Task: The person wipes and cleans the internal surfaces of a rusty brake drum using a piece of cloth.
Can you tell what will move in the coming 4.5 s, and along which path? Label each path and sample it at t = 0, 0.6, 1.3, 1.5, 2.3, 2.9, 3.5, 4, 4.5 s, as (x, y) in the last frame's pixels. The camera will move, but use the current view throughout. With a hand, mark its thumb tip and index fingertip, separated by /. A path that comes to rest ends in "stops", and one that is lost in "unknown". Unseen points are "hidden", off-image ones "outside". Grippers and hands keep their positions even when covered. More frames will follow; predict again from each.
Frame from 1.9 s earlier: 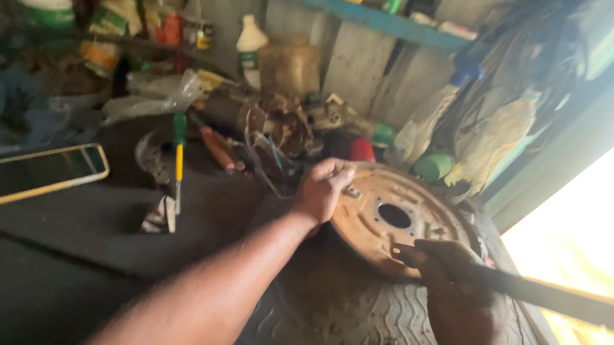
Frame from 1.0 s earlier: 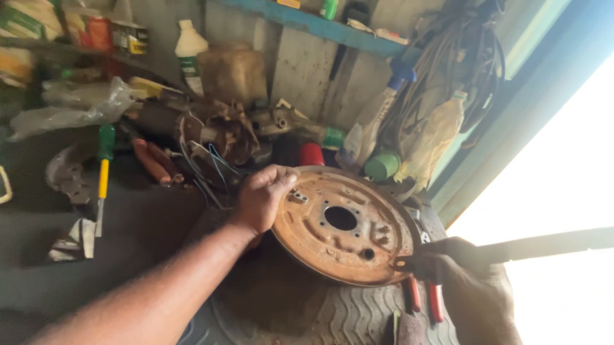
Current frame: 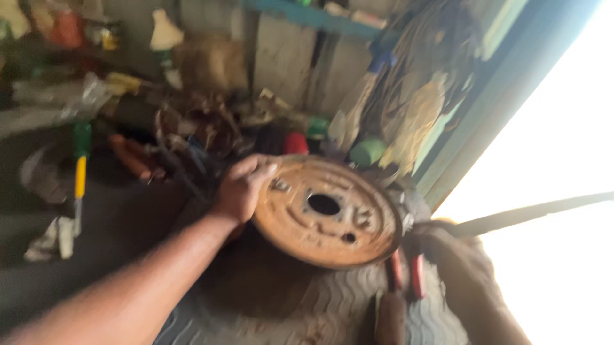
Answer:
long flat metal blade: (508, 218) (496, 213) (473, 207) (483, 202) (353, 171) (404, 201) (427, 260) (408, 208) (496, 223)
right hand: (423, 234)/(413, 233) (419, 231)/(410, 227) (398, 230)/(389, 230) (409, 223)/(401, 219) (342, 229)/(345, 218) (338, 211)/(330, 195) (338, 254)/(321, 241) (319, 235)/(315, 225) (378, 228)/(373, 217)

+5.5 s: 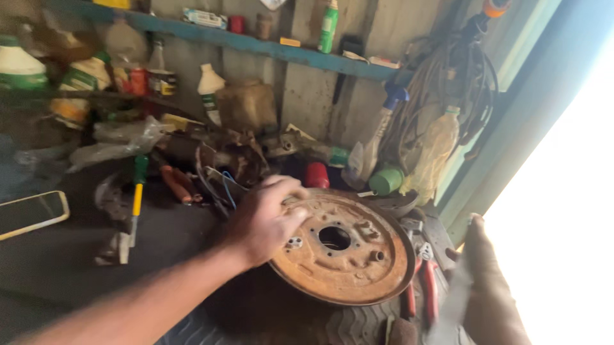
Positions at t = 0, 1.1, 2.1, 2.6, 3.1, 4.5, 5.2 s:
rusty round brake drum plate: (336, 242) (335, 258) (338, 261) (338, 262) (331, 263) (339, 257) (339, 252)
long flat metal blade: (457, 297) hidden (493, 293) (496, 300) (482, 286) (503, 292) (516, 298)
left hand: (299, 212)/(299, 197) (364, 275)/(347, 255) (361, 279)/(354, 243) (357, 280)/(351, 247) (356, 282)/(351, 257) (356, 272)/(357, 248) (356, 267)/(361, 238)
right hand: (440, 223)/(431, 201) (389, 266)/(404, 241) (458, 267)/(450, 254) (429, 289)/(414, 284) (412, 266)/(405, 265) (433, 269)/(425, 272) (435, 267)/(422, 264)

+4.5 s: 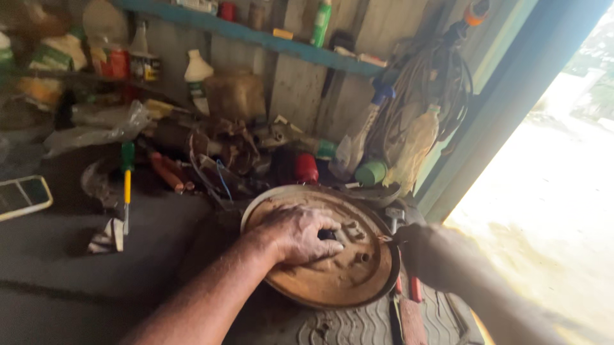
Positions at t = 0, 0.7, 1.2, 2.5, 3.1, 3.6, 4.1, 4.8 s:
long flat metal blade: (470, 268) (480, 273) (473, 283) (504, 308) (489, 316) (487, 315) hidden hidden
right hand: (409, 250)/(402, 253) (411, 248)/(400, 246) (429, 278)/(419, 295) (417, 286)/(407, 283) (434, 313)/(418, 303) (429, 307)/(404, 291) (415, 292)/(411, 289) (406, 276)/(402, 277)

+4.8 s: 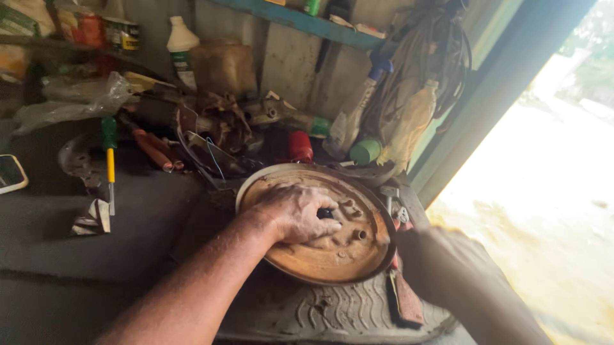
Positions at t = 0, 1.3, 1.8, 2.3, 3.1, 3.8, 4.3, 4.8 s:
rusty round brake drum plate: (319, 219) (307, 218) (303, 219) (297, 217) (304, 218) (305, 221) (298, 220) (305, 220)
long flat metal blade: hidden (347, 220) (290, 247) (265, 255) (262, 230) (267, 224) (253, 227) (244, 255)
left hand: (334, 231)/(332, 208) (375, 207)/(368, 208) (323, 259)/(324, 232) (359, 250)/(359, 233) (374, 239)/(372, 239) (367, 228)/(369, 228) (363, 238)/(373, 240) (353, 265)/(359, 264)
right hand: (399, 248)/(394, 250) (406, 172)/(392, 164) (398, 201)/(396, 196) (380, 206)/(370, 198) (403, 185)/(382, 183) (420, 182)/(380, 182) (425, 198)/(389, 184) (407, 184)/(368, 189)

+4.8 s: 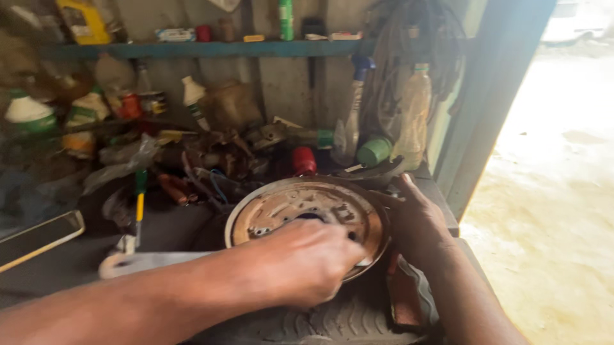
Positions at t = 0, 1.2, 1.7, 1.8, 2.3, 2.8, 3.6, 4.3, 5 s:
long flat metal blade: (225, 263) (241, 229) (261, 221) (254, 223) (235, 223) (244, 216) (207, 223) (221, 239) (192, 243)
left hand: (331, 265)/(344, 264) (335, 235)/(348, 235) (327, 231)/(336, 235) (325, 233)/(337, 236) (311, 237)/(327, 233) (323, 229)/(332, 231) (300, 242)/(321, 236) (312, 255)/(336, 249) (289, 264)/(324, 263)
right hand: (404, 177)/(371, 188) (400, 178)/(373, 187) (395, 181)/(361, 193) (389, 178)/(355, 193) (388, 180)/(379, 183) (389, 182)/(380, 183) (383, 182)/(375, 180) (374, 182)/(369, 177) (371, 186)/(372, 180)

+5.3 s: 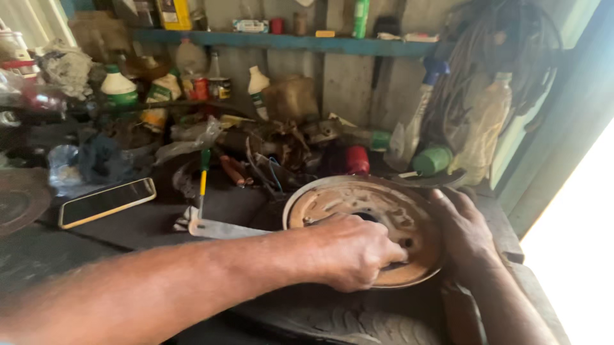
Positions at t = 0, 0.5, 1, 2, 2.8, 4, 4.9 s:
long flat metal blade: (283, 242) (279, 233) (289, 207) (317, 205) (297, 230) (240, 227) (268, 226)
left hand: (374, 267)/(396, 264) (375, 265)/(381, 267) (387, 251)/(381, 251) (410, 241)/(403, 242) (419, 266)/(400, 258) (331, 261)/(351, 262) (349, 248)/(352, 250)

